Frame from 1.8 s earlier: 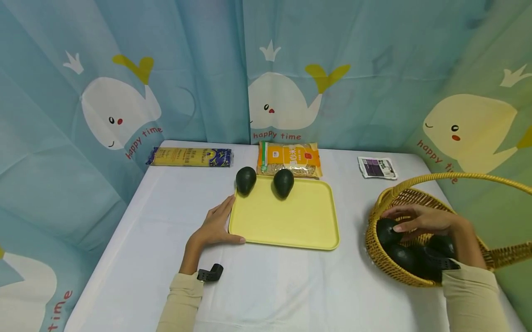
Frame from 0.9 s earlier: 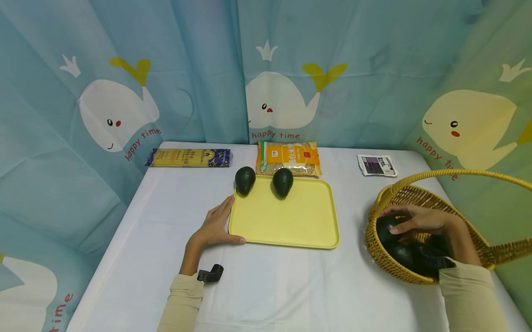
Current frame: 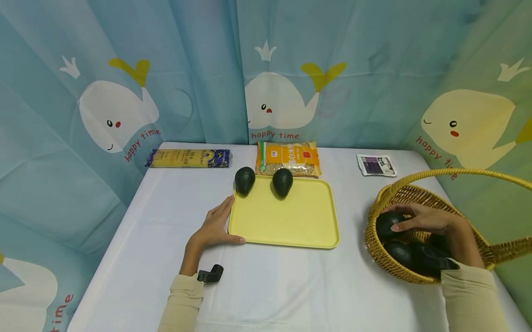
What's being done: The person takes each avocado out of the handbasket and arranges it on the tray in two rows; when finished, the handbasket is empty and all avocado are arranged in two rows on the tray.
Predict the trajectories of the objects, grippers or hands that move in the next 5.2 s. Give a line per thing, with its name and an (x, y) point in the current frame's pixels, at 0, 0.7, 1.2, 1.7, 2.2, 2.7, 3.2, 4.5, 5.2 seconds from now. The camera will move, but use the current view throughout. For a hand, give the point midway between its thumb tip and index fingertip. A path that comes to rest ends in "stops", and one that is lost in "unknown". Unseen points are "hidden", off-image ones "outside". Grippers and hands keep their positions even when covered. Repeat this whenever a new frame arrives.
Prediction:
dark green avocado: (389, 225) (396, 217) (403, 212) (406, 214) (406, 216) (405, 220) (401, 227) (362, 231) (343, 211)
right hand: (399, 222) (407, 209) (416, 206) (416, 205) (417, 207) (416, 210) (411, 217) (371, 221) (353, 201)

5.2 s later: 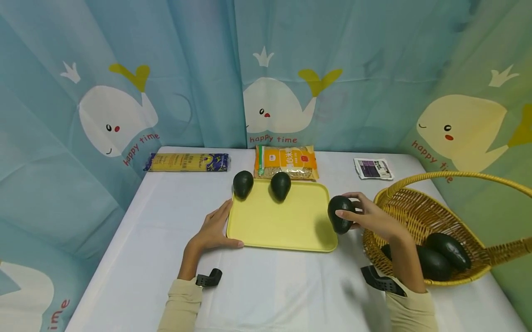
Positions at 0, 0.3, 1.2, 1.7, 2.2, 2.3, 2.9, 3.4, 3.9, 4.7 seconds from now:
dark green avocado: (341, 214) (337, 208) (324, 198) (322, 195) (323, 191) stops
right hand: (350, 204) (348, 198) (333, 189) (331, 186) (332, 181) (332, 181) (332, 181) (334, 181) (336, 179) (341, 171)

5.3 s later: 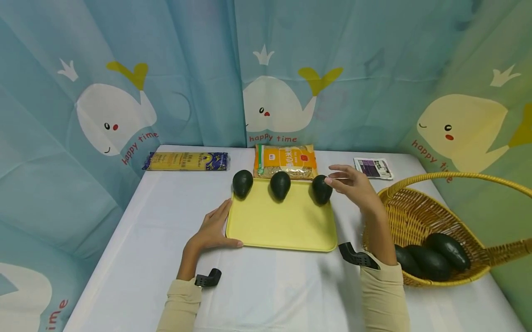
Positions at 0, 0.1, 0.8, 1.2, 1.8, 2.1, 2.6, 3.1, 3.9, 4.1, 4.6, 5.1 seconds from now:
dark green avocado: (448, 251) (448, 251) (448, 251) (448, 251) (448, 251) (448, 251) (448, 251) (448, 251) (448, 251) (448, 251) (440, 244) (431, 240)
right hand: (338, 174) (338, 175) (362, 207) (392, 218) (426, 208) (428, 202) (436, 203) (442, 211) (442, 228) (440, 231) (438, 230) (435, 229)

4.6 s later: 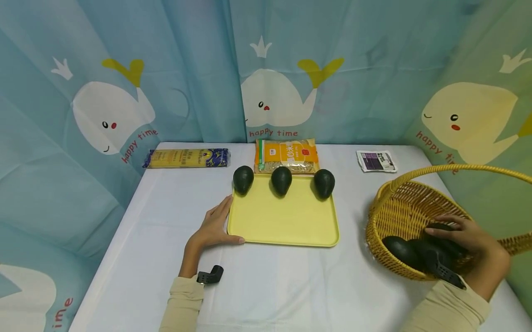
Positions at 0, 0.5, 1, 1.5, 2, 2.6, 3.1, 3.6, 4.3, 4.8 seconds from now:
dark green avocado: (446, 240) (436, 236) (429, 236) (431, 232) (430, 222) (428, 217) (429, 211) (430, 211) (428, 219) (409, 223)
right hand: (443, 224) (440, 223) (432, 226) (435, 223) (433, 217) (436, 206) (441, 199) (442, 200) (440, 207) (421, 208)

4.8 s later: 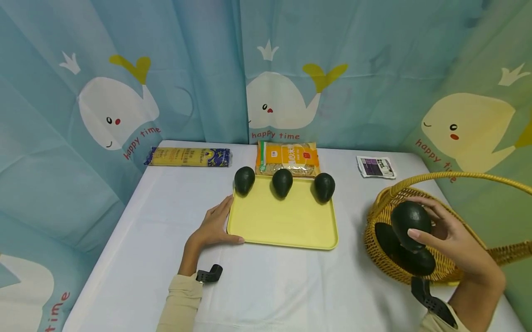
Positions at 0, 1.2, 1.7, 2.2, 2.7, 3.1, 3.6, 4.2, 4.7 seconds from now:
dark green avocado: (411, 226) (316, 217) (279, 214) (256, 214) (246, 216) (242, 218) (240, 219) stops
right hand: (420, 214) (324, 211) (286, 208) (262, 208) (252, 209) (247, 211) stops

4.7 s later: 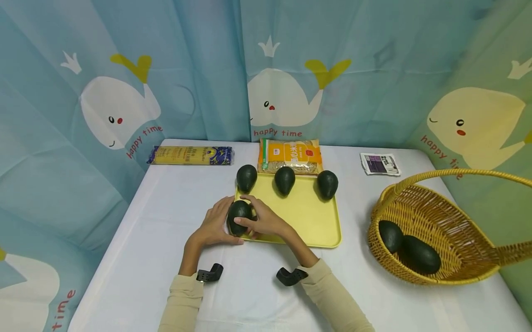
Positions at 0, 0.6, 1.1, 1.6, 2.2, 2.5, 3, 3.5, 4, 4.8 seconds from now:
right hand: (249, 207) (250, 206) (255, 203) (264, 200) (279, 203) (300, 203) (344, 217) (389, 226) (419, 223) (403, 223)

